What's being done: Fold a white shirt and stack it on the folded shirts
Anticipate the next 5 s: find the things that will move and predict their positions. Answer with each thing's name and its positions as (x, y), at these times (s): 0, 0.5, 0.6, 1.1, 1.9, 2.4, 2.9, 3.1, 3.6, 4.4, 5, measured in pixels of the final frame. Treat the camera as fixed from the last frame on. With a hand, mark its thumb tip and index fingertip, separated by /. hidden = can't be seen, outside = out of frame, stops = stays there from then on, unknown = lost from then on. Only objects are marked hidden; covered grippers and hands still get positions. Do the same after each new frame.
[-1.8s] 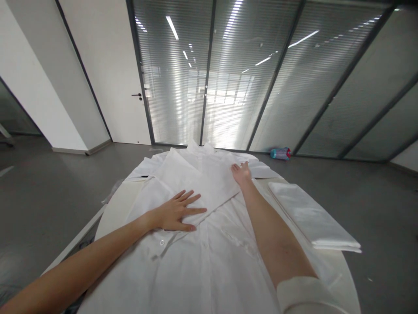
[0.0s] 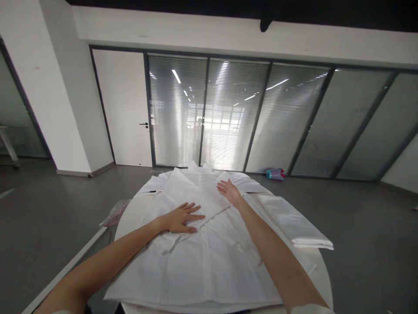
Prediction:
white button-up shirt: (202, 237) (206, 234) (206, 235) (205, 235) (206, 235) (207, 223) (206, 223) (205, 224) (204, 225) stops
right hand: (229, 180)/(223, 180) (239, 175)/(229, 178) (239, 177)/(230, 180) (240, 177)/(232, 179) (244, 177)/(236, 175) (244, 177)/(235, 174) (242, 175)/(233, 173) (237, 173)/(229, 173) (215, 176)/(214, 174) (207, 180)/(207, 178) (219, 172)/(213, 171)

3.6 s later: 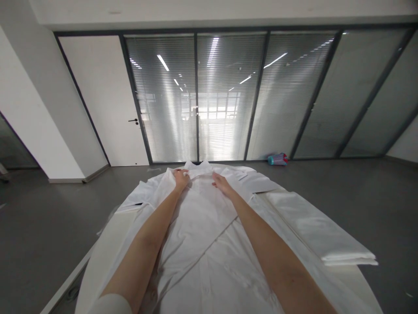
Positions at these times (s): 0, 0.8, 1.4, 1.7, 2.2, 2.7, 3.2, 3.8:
left hand: (187, 176)/(187, 171) (188, 178)/(190, 173) (182, 166)/(189, 169) (179, 170)/(189, 172) (176, 170)/(186, 170) (178, 169)/(188, 171) (171, 170)/(182, 170) (171, 170)/(181, 170)
right hand: (213, 175)/(211, 173) (203, 180)/(203, 179) (217, 170)/(211, 169) (215, 168)/(205, 168) (220, 169)/(213, 167) stops

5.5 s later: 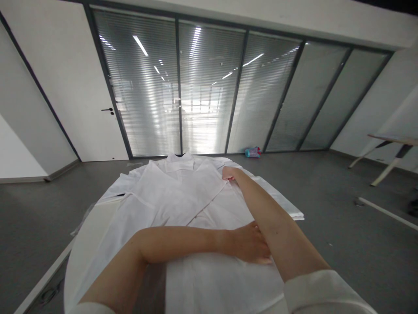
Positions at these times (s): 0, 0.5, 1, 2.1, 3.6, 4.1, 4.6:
white button-up shirt: (193, 218) (192, 218) (188, 223) (173, 223) (172, 224) (172, 223) (179, 233)
left hand: (274, 258)/(274, 257) (258, 253)/(256, 253) (238, 258)/(232, 258) (223, 294)/(222, 286) (201, 301)/(181, 312) (206, 306)/(184, 310) (196, 209)/(202, 208)

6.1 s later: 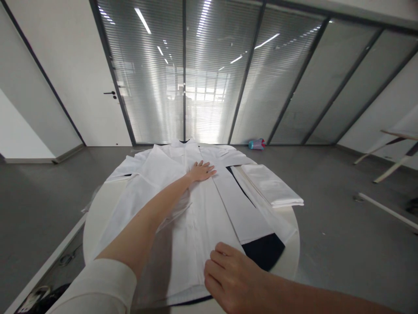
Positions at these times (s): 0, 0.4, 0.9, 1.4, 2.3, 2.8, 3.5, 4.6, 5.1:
white button-up shirt: (188, 220) (187, 216) (187, 216) (187, 215) (183, 209) (182, 209) (181, 208) (178, 213) (179, 212)
left hand: (216, 172)/(214, 168) (194, 158)/(190, 152) (190, 163)/(185, 157) (190, 166)/(186, 164) (186, 171)/(182, 175) (184, 170)/(182, 174) (184, 173)/(180, 176) stops
right hand: (206, 278)/(214, 286) (210, 277)/(212, 281) (209, 276)/(214, 283) (207, 273)/(209, 277) (186, 162)/(191, 163) (182, 161)/(186, 157) (180, 153)/(183, 149) (221, 298)/(218, 278) (221, 289)/(223, 284)

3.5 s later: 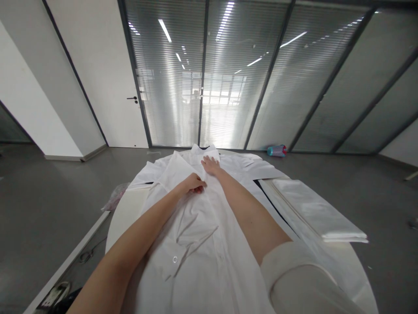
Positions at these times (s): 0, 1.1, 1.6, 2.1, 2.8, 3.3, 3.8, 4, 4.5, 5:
white button-up shirt: (204, 227) (206, 237) (207, 238) (209, 237) (215, 237) (221, 232) (218, 231) (214, 237) (202, 224) (202, 223)
left hand: (206, 185)/(202, 188) (206, 186)/(201, 189) (206, 186)/(202, 190) (205, 186)/(198, 186) (223, 173)/(219, 168) (227, 165)/(223, 158) (195, 150)/(192, 152) (169, 161)/(166, 162) (164, 170)/(160, 172) (170, 169)/(166, 168)
right hand: (202, 161)/(203, 157) outside outside outside/(226, 264) outside/(263, 311) outside/(257, 313) outside outside (106, 301)/(103, 306) outside

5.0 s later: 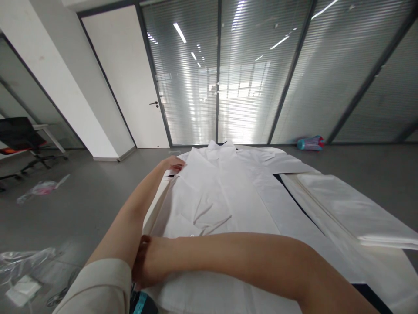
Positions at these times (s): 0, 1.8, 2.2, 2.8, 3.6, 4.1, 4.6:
white button-up shirt: (217, 214) (237, 213) (229, 216) (240, 216) stops
left hand: (187, 165)/(185, 165) (219, 157)/(215, 152) (218, 158)/(218, 155) (225, 153)/(223, 156) (241, 190)/(239, 176) (226, 169)/(223, 161) (221, 159)/(218, 156)
right hand: (134, 284)/(135, 277) (236, 301)/(248, 300) unknown

